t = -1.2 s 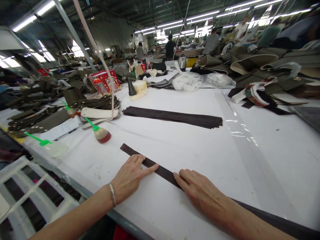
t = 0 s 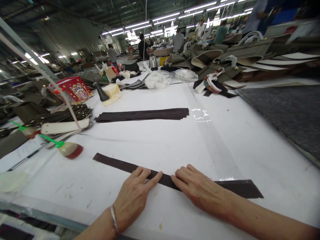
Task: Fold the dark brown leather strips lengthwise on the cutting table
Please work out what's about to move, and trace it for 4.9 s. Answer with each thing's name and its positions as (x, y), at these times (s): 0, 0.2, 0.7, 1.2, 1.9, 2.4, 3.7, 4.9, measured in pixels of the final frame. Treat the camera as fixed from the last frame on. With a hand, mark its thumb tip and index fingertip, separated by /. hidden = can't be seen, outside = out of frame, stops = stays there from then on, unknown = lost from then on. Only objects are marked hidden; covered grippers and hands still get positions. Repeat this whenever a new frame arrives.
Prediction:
dark brown leather strip: (167, 181) (170, 182) (177, 183) (179, 182) (180, 185) (178, 184) (175, 182) (181, 186)
left hand: (146, 183)/(163, 172) (146, 185)/(166, 174) (160, 182)/(175, 176) (185, 200)/(195, 190) (170, 189)/(183, 179) (168, 189)/(182, 179) (166, 191)/(197, 185) (202, 203)/(233, 196)
right hand: (181, 182)/(176, 185) (188, 185)/(182, 186) (204, 191)/(196, 190) (200, 189)/(198, 189) (193, 185)/(188, 181) (201, 190)/(197, 193) (233, 205)/(221, 199) (264, 215)/(256, 215)

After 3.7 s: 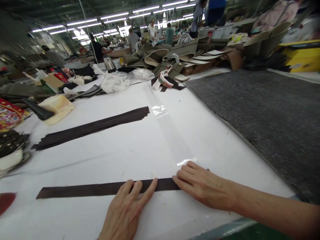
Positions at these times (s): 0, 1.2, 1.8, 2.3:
dark brown leather strip: (135, 187) (139, 189) (140, 189) (147, 188)
left hand: (130, 199)/(156, 179) (162, 194)/(184, 176) (169, 193)/(191, 176) (170, 195)/(194, 177)
right hand: (183, 184)/(176, 183) (202, 182)/(200, 183) (213, 182)/(207, 183) (222, 183)/(214, 183)

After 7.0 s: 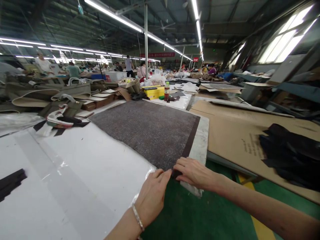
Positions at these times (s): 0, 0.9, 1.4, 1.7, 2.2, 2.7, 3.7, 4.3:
dark brown leather strip: (190, 141) (192, 139) (196, 136) (195, 136) (194, 133) (192, 135) (196, 133) hidden
left hand: (162, 186)/(172, 171) (161, 187)/(175, 173) (169, 187)/(179, 178) (173, 184)/(185, 173) (166, 189)/(179, 176) (164, 191)/(176, 178) (163, 186)/(175, 176) (168, 185)/(176, 178)
right hand: (177, 178)/(177, 173) (186, 166)/(186, 170) (199, 151)/(195, 154) (183, 165)/(179, 164) (180, 172)/(174, 154) (192, 155)/(176, 144) (207, 126)/(206, 124) unknown

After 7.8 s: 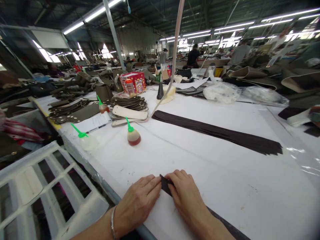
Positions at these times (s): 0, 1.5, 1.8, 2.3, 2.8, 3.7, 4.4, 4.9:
dark brown leather strip: (220, 220) (215, 216) (215, 216) (218, 218) (233, 219) (250, 233) outside outside
left hand: (157, 194)/(164, 186) (152, 190)/(161, 182) (148, 189)/(158, 181) (150, 190)/(160, 185) (158, 189)/(168, 183) (166, 194)/(174, 188) (174, 202)/(184, 193) (237, 233)/(252, 229)
right hand: (172, 184)/(165, 181) (168, 187)/(160, 179) (167, 188)/(158, 175) (171, 184)/(161, 172) (177, 191)/(175, 194) (204, 207)/(200, 211) (246, 232)/(237, 233) (253, 235)/outside

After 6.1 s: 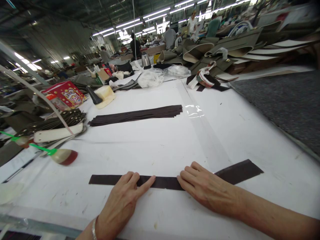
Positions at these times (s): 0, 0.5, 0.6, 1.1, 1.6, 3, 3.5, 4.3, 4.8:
dark brown leather strip: (175, 183) (173, 184) (173, 184) (176, 184) (178, 185) (178, 187) (176, 188) (179, 191) (179, 191)
left hand: (134, 188)/(154, 176) (143, 188)/(153, 180) (144, 189)/(153, 180) (149, 188)/(168, 178) (180, 204)/(189, 190) (169, 209)/(179, 194) (169, 209)/(179, 196) (158, 192)/(171, 181) (156, 194)/(174, 182)
right hand: (185, 182)/(185, 186) (186, 184)/(185, 188) (187, 184)/(185, 187) (195, 185)/(189, 187) (198, 184)/(198, 190) (182, 177)/(181, 183) (178, 180)/(177, 186) (187, 186)/(187, 191) (195, 195)/(189, 193)

